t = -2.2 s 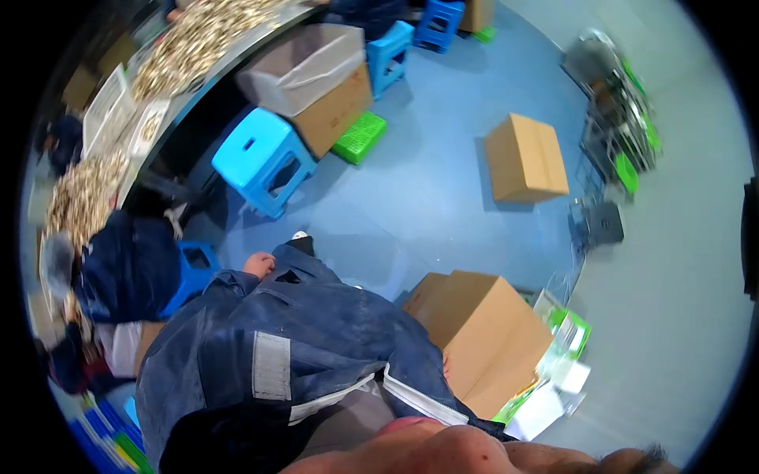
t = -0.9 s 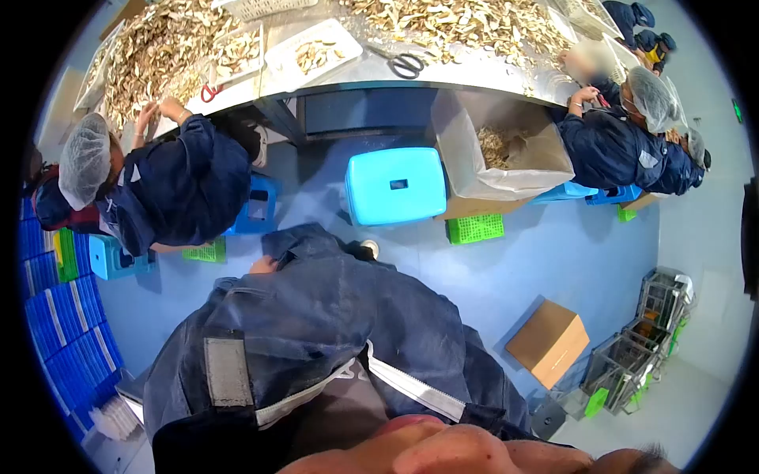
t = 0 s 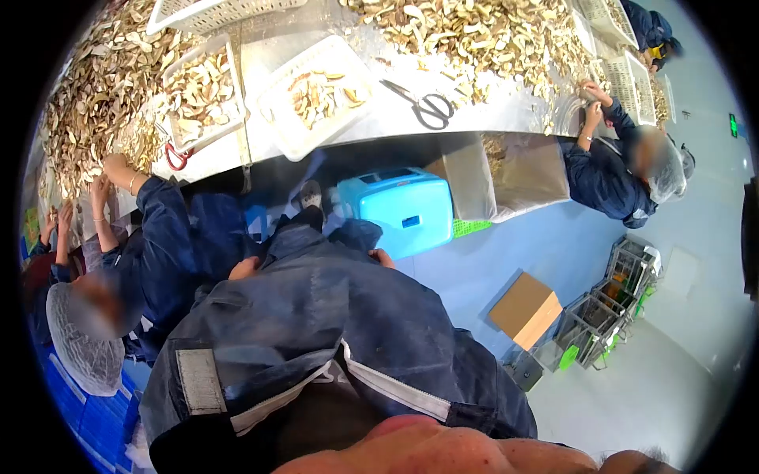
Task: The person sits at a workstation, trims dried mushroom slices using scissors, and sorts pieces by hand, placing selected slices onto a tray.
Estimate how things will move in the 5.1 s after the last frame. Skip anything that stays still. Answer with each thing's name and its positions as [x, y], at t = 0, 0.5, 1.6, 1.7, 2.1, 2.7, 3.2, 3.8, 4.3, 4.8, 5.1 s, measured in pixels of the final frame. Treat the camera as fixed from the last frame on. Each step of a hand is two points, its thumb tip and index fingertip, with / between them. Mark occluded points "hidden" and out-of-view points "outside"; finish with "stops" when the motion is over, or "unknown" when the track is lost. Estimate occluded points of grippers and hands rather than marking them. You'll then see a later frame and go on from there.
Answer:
shallow white plastic tray: [318, 97] [318, 97] [318, 97] [318, 97] [318, 97] [318, 97] [318, 97] [319, 94] [312, 66] stops
left hand: [262, 271]/[260, 262] [246, 244]/[245, 237] [208, 188]/[216, 181] [167, 169]/[169, 155] [251, 226]/[253, 227] [252, 242]/[253, 245] [240, 222]/[242, 222] [336, 136]/[339, 110] [317, 96]/[326, 82] [355, 133]/[364, 116] [364, 128]/[369, 110]
right hand: [366, 256]/[368, 252] [388, 246]/[389, 239] [492, 117]/[502, 112] [491, 119]/[498, 115] [488, 122]/[494, 114] [471, 124]/[479, 125] [487, 124]/[497, 121] [502, 105]/[510, 105] stops

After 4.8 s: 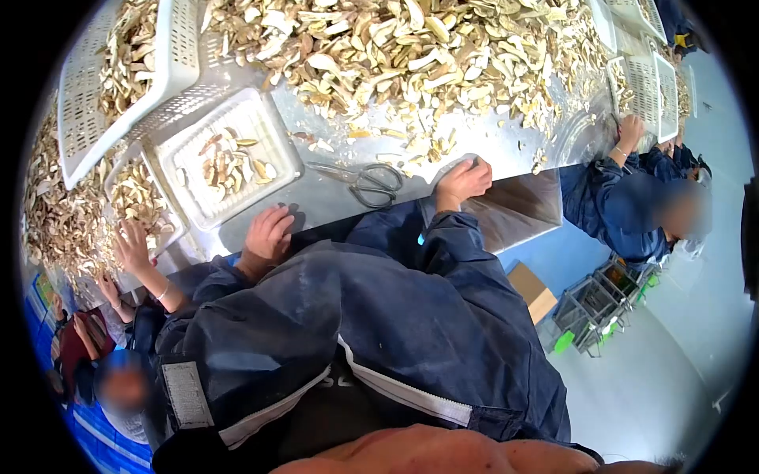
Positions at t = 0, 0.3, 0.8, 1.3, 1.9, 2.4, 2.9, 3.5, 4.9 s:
black-handled scissors: [363, 181] [363, 181] [363, 181] [363, 181] [363, 181] [363, 181] [363, 181] [354, 182] [372, 207]
small dried mushroom piece: hidden hidden hidden hidden [472, 155] [460, 155] [375, 217] [315, 207] [332, 187]
left hand: [287, 236]/[290, 218] [296, 227]/[296, 208] [300, 231]/[295, 210] [310, 236]/[305, 222] [392, 254]/[390, 245] [396, 239]/[394, 232] [367, 232]/[370, 217] [314, 209]/[313, 208] [328, 191]/[327, 189]
right hand: [468, 160]/[479, 158] [468, 161]/[480, 160] [467, 163]/[479, 159] [464, 173]/[478, 163] [465, 160]/[475, 145] [455, 161]/[465, 151] [384, 213]/[383, 206] [363, 204]/[353, 186] [367, 226]/[371, 209]

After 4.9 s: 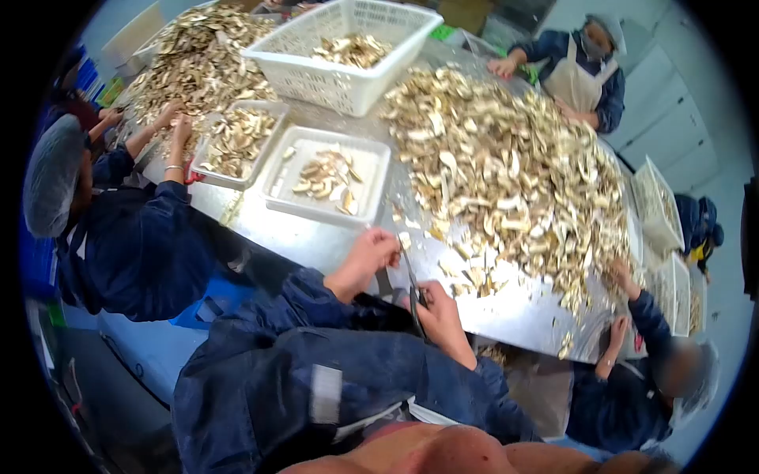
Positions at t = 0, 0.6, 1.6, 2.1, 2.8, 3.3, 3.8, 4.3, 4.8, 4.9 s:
black-handled scissors: [415, 294] [400, 268] [396, 275] stops
small dried mushroom piece: [402, 242] [374, 243] hidden hidden hidden hidden hidden hidden hidden hidden
handful of dried mushroom slices: hidden hidden hidden [468, 203] [391, 237] [394, 249] [397, 251] [389, 244] [393, 241] [396, 243]
left hand: [398, 241]/[395, 242] [372, 240]/[377, 241] [391, 261]/[394, 262] [404, 245]/[408, 249] [377, 209]/[405, 214] [386, 223]/[410, 232] [394, 225]/[414, 229] [389, 226]/[407, 224] [399, 229]/[411, 224] [397, 223]/[415, 226]
right hand: [406, 298]/[417, 290] [394, 277]/[415, 270] [406, 236]/[409, 223] [463, 203]/[472, 205] [428, 232]/[433, 242] [474, 198]/[476, 200] [435, 249]/[441, 245] [455, 234]/[465, 237] [437, 241]/[442, 244] [431, 252]/[437, 253]

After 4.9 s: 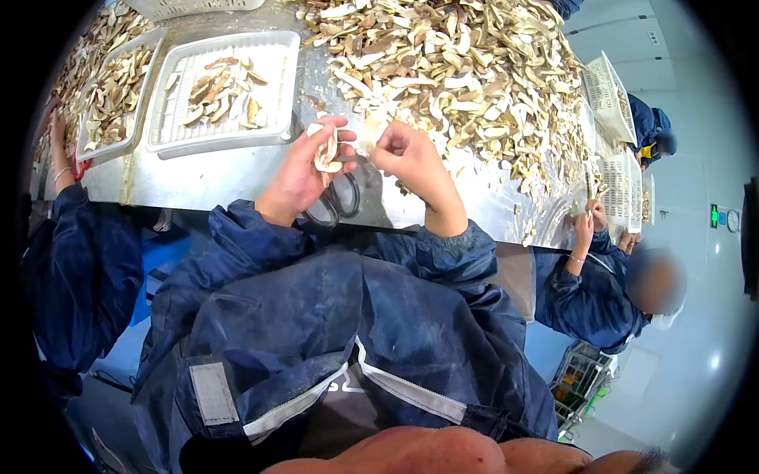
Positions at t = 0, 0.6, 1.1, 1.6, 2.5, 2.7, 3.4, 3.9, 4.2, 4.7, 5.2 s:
handful of dried mushroom slices: [325, 149] [333, 161] [331, 165] [336, 163] [326, 158] [327, 162] [333, 160] [335, 162] [335, 163] [315, 173] [323, 178]
curved dried mushroom slice: hidden hidden hidden [344, 158] [362, 145] [359, 151] [370, 160] [370, 162] [370, 163] [367, 153] [371, 148]
left hand: [321, 124]/[345, 123] [294, 119]/[355, 125] [323, 132]/[355, 128] [327, 137]/[356, 133] [342, 159]/[338, 155] [340, 154]/[338, 154] [346, 158]/[345, 163] [351, 163]/[348, 165] [350, 162]/[349, 165] [321, 149]/[333, 142] [334, 150]/[335, 156]
right hand: [373, 153]/[380, 152] [392, 136]/[391, 130] [366, 143]/[374, 144] [359, 142]/[359, 153] [385, 135]/[387, 150] [377, 144]/[375, 151] [361, 160]/[362, 159] [359, 161]/[360, 161] [360, 161]/[362, 161] [372, 154]/[368, 145] [386, 142]/[379, 125]

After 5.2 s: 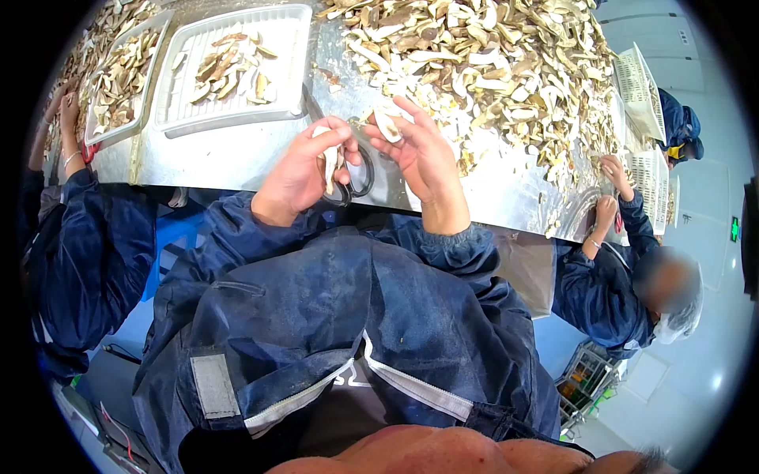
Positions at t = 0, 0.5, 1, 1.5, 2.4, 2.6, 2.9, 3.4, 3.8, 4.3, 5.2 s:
handful of dried mushroom slices: [328, 155] [329, 151] [326, 145] [341, 152] [225, 53] stops
long pale mushroom slice: hidden hidden hidden hidden hidden [371, 58] [376, 82] [362, 115] [347, 102] [348, 103] [326, 84]
left hand: [344, 126]/[346, 132] [351, 126]/[352, 128] [348, 125]/[348, 125] [370, 136]/[368, 138] [239, 44]/[238, 34] [242, 37]/[232, 19] [303, 71]/[307, 57] [358, 107]/[365, 111] [351, 105]/[361, 101] [343, 101]/[363, 101] [318, 65]/[348, 75]
right hand: [402, 118]/[396, 100] [448, 122]/[446, 118] [398, 126]/[409, 116] [380, 144]/[378, 145] [398, 89]/[399, 75] [383, 68]/[395, 62] [393, 85]/[393, 91] [371, 118]/[367, 124] [386, 116]/[381, 120] [362, 117]/[361, 117] [389, 83]/[398, 82]

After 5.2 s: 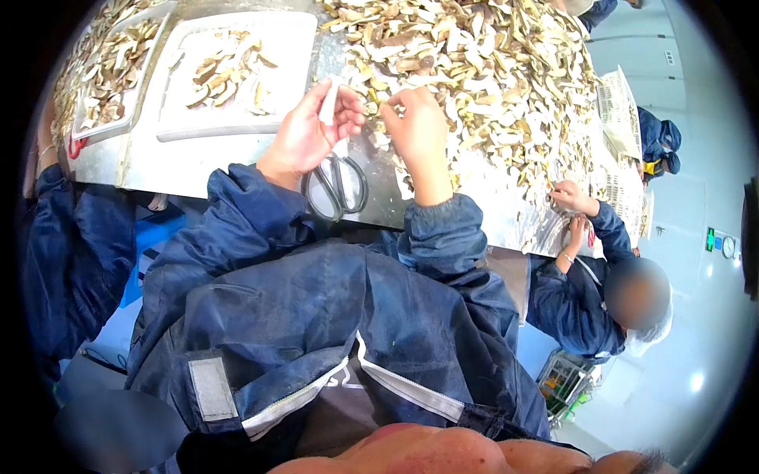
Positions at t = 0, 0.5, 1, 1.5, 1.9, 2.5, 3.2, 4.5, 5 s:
long pale mushroom slice: [330, 102] [339, 108] [351, 118] [336, 110] [334, 111] [332, 110] [333, 111] [336, 124] [341, 122]
left hand: [323, 82]/[353, 95] [334, 87]/[361, 87] [350, 96]/[378, 97] [330, 86]/[351, 101] [325, 84]/[357, 87] [319, 85]/[350, 85] [333, 94]/[350, 82] [335, 94]/[360, 97] [332, 87]/[357, 92]
right hand: [389, 105]/[397, 104] [386, 127]/[400, 122] [391, 104]/[394, 109] [412, 117]/[417, 111] [396, 129]/[402, 124] [402, 126]/[406, 121] [386, 144]/[391, 135] [390, 88]/[392, 87] [392, 96]/[385, 89]

